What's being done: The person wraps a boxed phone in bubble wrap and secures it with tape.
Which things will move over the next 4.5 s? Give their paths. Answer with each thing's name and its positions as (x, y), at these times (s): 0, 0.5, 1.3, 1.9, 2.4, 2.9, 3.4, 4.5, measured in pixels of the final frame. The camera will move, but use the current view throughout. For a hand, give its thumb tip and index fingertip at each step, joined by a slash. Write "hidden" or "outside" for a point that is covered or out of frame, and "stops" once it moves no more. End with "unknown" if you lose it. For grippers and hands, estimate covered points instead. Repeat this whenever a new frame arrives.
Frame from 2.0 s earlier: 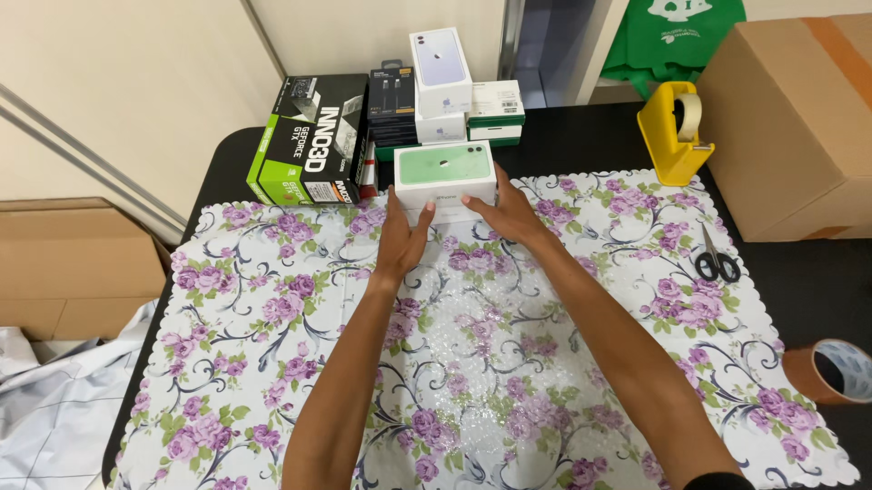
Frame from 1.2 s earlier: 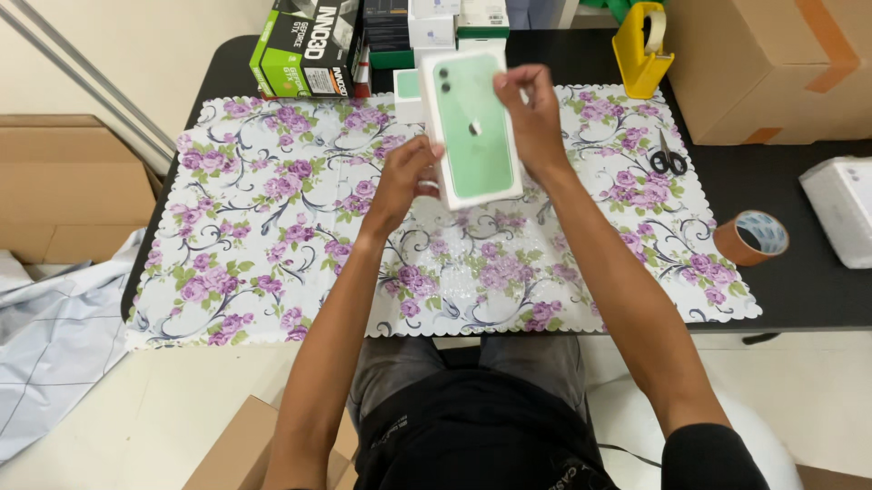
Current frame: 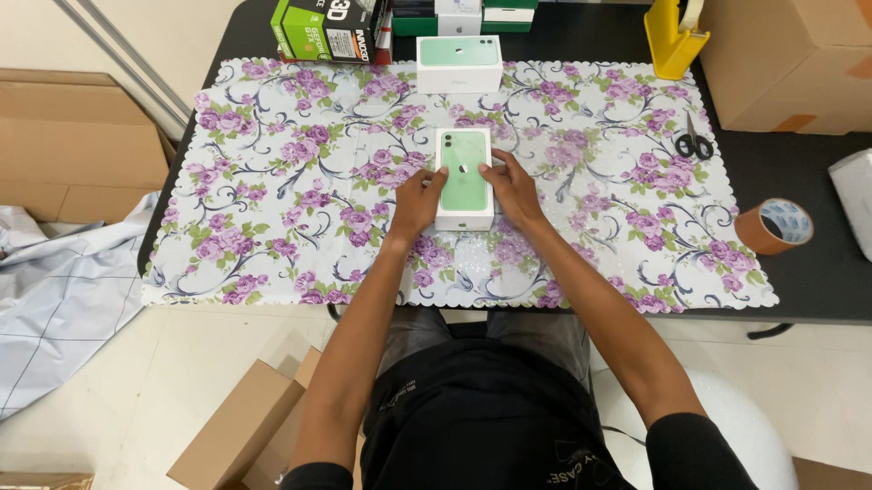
left hand: (450, 165)/(444, 178) (450, 165)/(447, 180) (448, 167)/(436, 172) (445, 166)/(441, 144) (451, 166)/(425, 148) (454, 168)/(443, 168) (472, 164)/(444, 163) (479, 165)/(441, 161)
right hand: (476, 165)/(485, 154) (475, 164)/(483, 155) (495, 175)/(498, 163) (556, 194)/(572, 165) (468, 178)/(481, 143) (468, 181)/(483, 146) (470, 180)/(484, 145) (476, 179)/(489, 145)

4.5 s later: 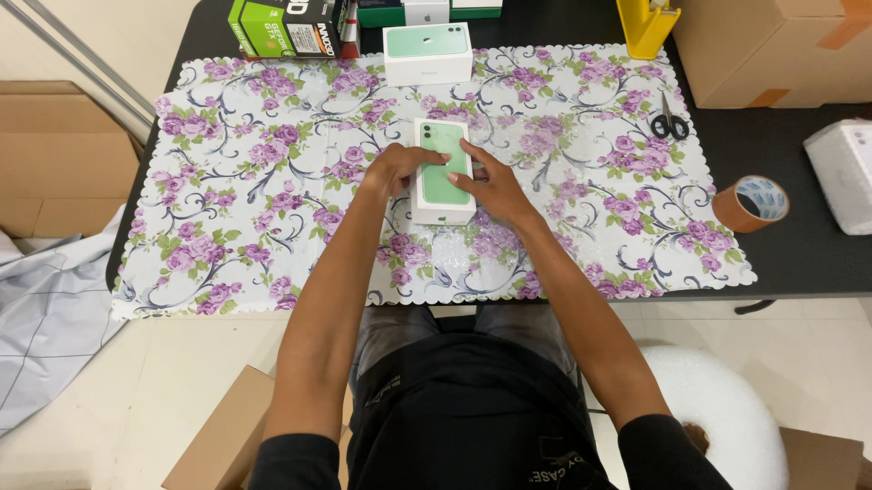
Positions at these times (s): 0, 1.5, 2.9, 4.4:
green iPhone box: (443, 170) (489, 172) (533, 184) (541, 177)
clear bubble wrap sheet: (467, 186) (508, 182) (539, 193) (545, 189)
left hand: (454, 163)/(417, 159) (497, 145)/(487, 139) (553, 161)/(553, 138) (575, 189)/(561, 136)
right hand: (452, 177)/(464, 140) (472, 192)/(504, 163) (548, 188)/(549, 184) (574, 177)/(590, 174)

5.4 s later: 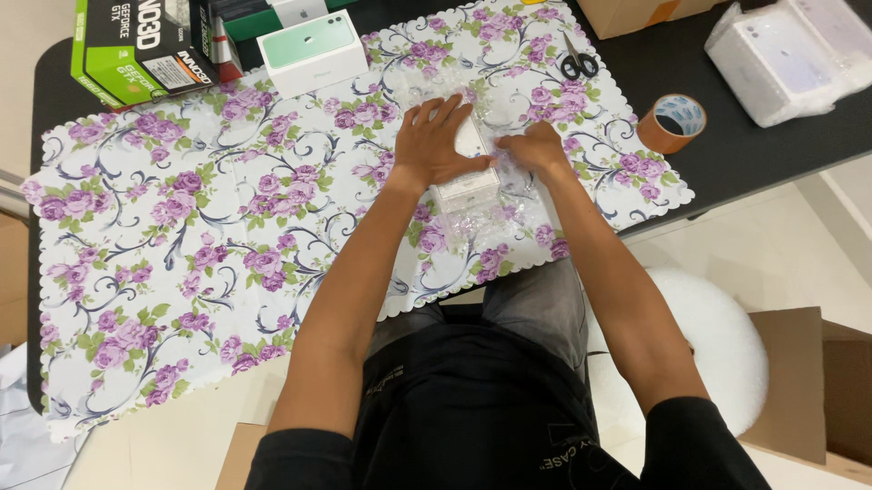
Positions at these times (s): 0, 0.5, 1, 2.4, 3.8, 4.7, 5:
green iPhone box: (461, 161) (463, 153) (467, 150) (446, 165) (438, 165) stops
clear bubble wrap sheet: (471, 169) (473, 163) (471, 161) (446, 165) (438, 165) stops
left hand: (495, 160)/(469, 103) (486, 147)/(462, 106) (479, 165)/(465, 99) (421, 140)/(405, 143) (412, 138)/(415, 139) (420, 136)/(424, 136) (416, 135)/(423, 132)
right hand: (496, 138)/(520, 140) (496, 137)/(489, 138) (493, 121)/(492, 137) (434, 133)/(429, 136) (439, 131)/(433, 129) (442, 194)/(434, 134) (444, 194)/(434, 134)

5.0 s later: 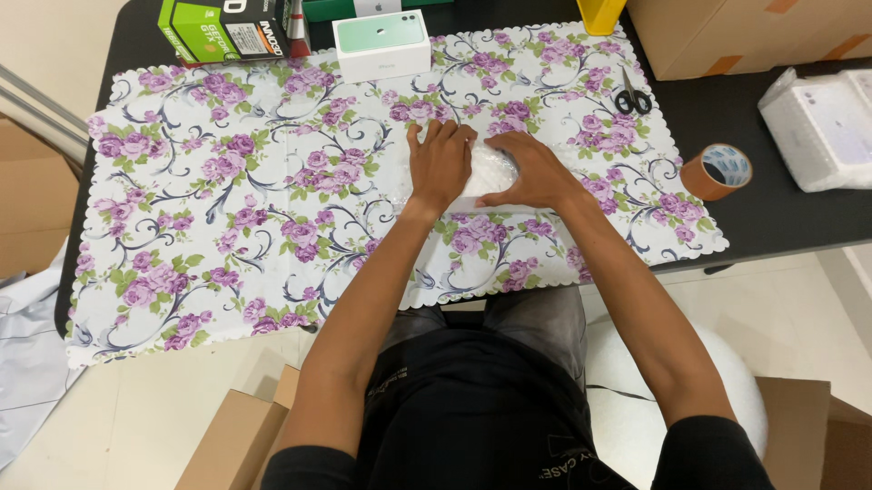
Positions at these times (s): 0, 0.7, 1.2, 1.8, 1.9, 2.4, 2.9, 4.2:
green iPhone box: (484, 171) (486, 175) (482, 174) (484, 173) (485, 175) (529, 108) (543, 92) (541, 106)
clear bubble wrap sheet: (484, 171) (486, 175) (482, 174) (484, 173) (485, 175) (532, 109) (553, 93) (552, 107)
yellow tape dispenser: (599, 14) (599, 14) (599, 14) (599, 14) (599, 14) (599, 14) (599, 14) outside
left hand: (466, 144)/(472, 143) (469, 145)/(473, 143) (472, 144)/(471, 147) (478, 218)/(475, 156) (475, 216)/(474, 157) (523, 147)/(517, 92) (534, 128)/(532, 79) (527, 145)/(525, 90)
right hand: (484, 205)/(485, 147) (479, 204)/(485, 154) (481, 202)/(488, 153) (481, 205)/(488, 146) (483, 206)/(488, 150) (533, 142)/(533, 83) (580, 19)/outside outside

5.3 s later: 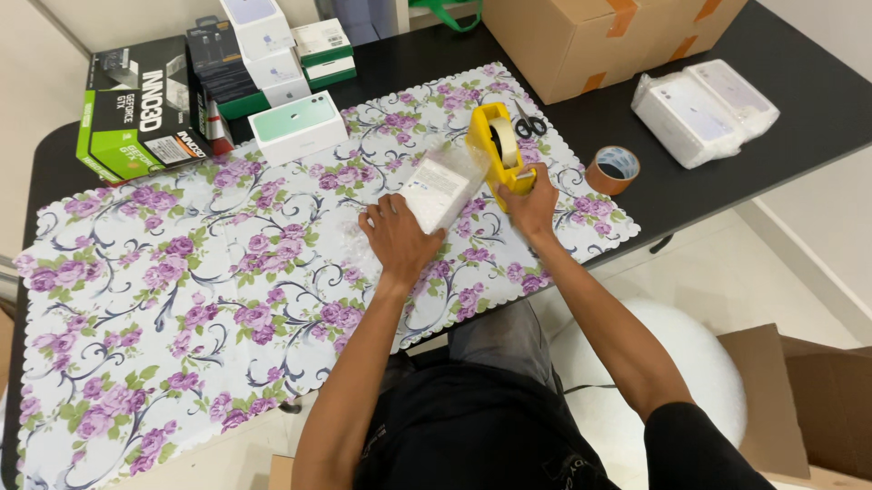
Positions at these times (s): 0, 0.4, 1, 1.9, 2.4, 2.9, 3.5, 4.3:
green iPhone box: (428, 201) (429, 205) (431, 206) (433, 206) (420, 223) (411, 247) stops
clear bubble wrap sheet: (431, 199) (432, 203) (434, 204) (436, 203) (422, 221) (411, 247) stops
strip of clear tape: hidden hidden hidden (545, 185) (464, 176) (388, 201) (399, 214) (391, 220)
left hand: (440, 235)/(403, 208) (439, 238)/(405, 210) (442, 239)/(410, 210) (443, 236)/(408, 204) (423, 253)/(394, 214) (408, 277)/(388, 233) stops
right hand: (495, 186)/(521, 172) (517, 167)/(518, 169) (532, 172)/(530, 185) (548, 176)/(553, 177) (455, 165)/(455, 164) (381, 204)/(380, 192) (396, 211)/(392, 202) (390, 211)/(387, 208)

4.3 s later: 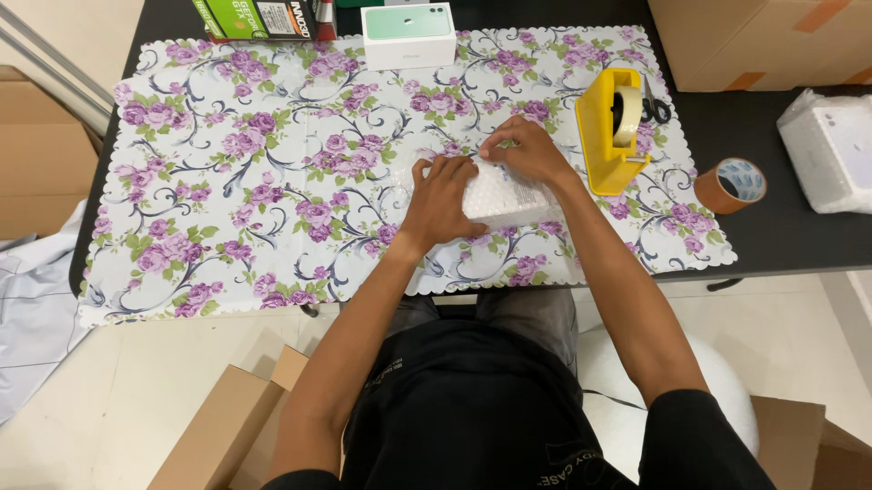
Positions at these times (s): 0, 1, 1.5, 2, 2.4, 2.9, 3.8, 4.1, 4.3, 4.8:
green iPhone box: (493, 195) (495, 195) (496, 196) (491, 195) (492, 198) (495, 193) (496, 173) (493, 171) (492, 174) (470, 176)
clear bubble wrap sheet: (493, 195) (495, 195) (496, 196) (491, 195) (492, 198) (495, 193) (496, 173) (490, 170) (490, 173) (470, 176)
strip of clear tape: (482, 162) (483, 165) (485, 169) (486, 181) hidden hidden hidden hidden hidden hidden
left hand: (482, 225)/(475, 175) (481, 226)/(476, 175) (480, 225)/(473, 172) (482, 225)/(471, 172) (487, 227)/(479, 163) (492, 231)/(487, 170) (506, 212)/(477, 149) (478, 206)/(481, 137) (480, 211)/(484, 140) (467, 209)/(441, 146)
right hand: (484, 152)/(482, 149) (483, 157)/(481, 155) (487, 166)/(483, 162) (481, 204)/(485, 173) (489, 241)/(479, 180) (492, 219)/(498, 152) (558, 167)/(577, 190) (523, 161)/(551, 105) (510, 158)/(512, 132) (508, 139)/(510, 139)

